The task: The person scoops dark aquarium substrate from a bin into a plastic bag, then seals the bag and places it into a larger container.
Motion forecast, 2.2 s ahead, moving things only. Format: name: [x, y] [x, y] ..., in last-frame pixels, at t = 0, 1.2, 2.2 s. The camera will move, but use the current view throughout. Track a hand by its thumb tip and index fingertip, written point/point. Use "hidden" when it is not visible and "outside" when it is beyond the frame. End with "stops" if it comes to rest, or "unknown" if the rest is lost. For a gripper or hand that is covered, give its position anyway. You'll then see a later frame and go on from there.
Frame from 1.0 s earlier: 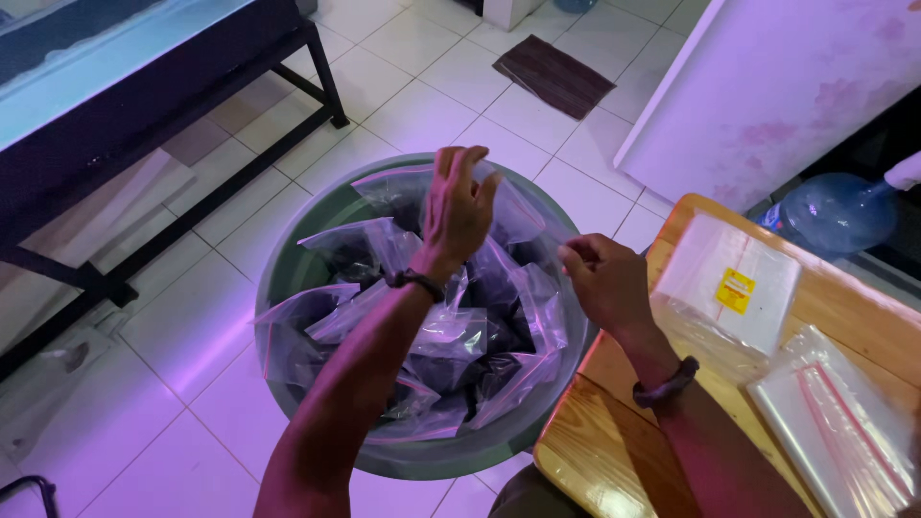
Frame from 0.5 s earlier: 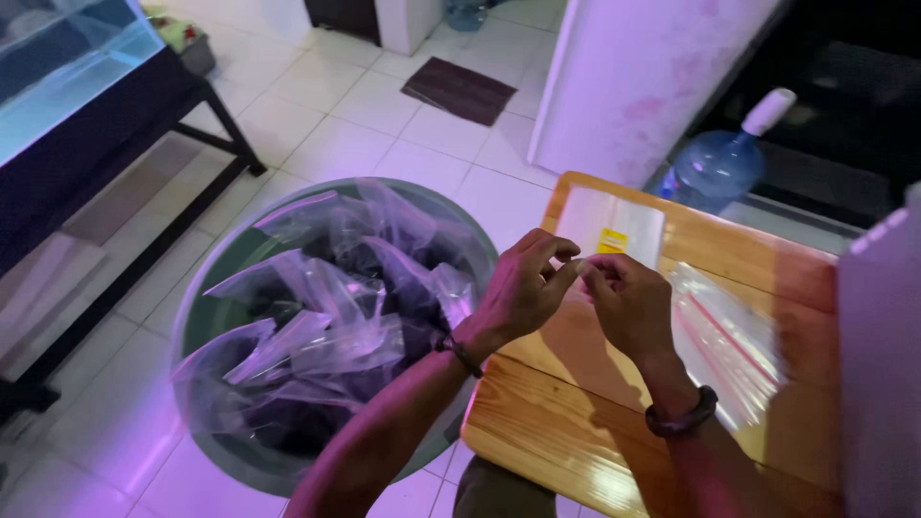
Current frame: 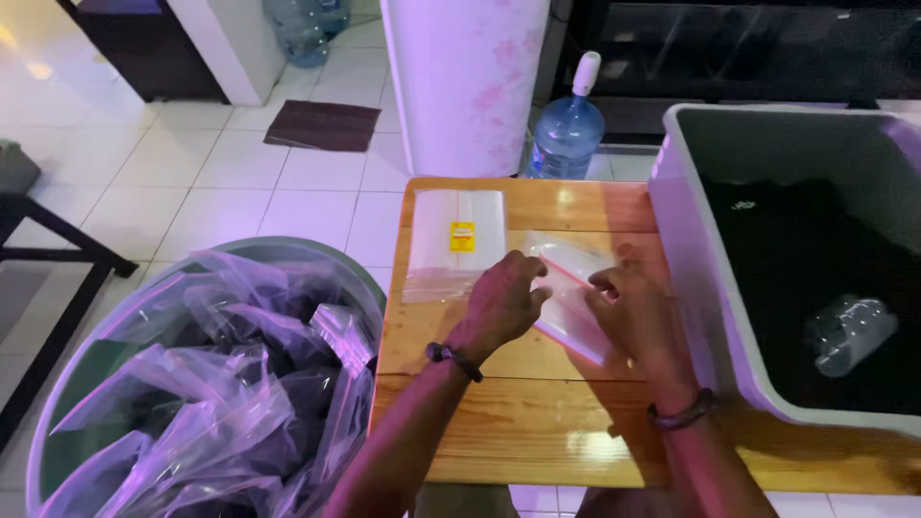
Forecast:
empty clear zip bag: [570, 305] [553, 305] [512, 315]
left hand: [545, 293]/[542, 275] [498, 253]/[502, 254] [596, 289]/[580, 288]
right hand: [588, 292]/[591, 281] [594, 285]/[590, 323] [588, 297]/[588, 311]

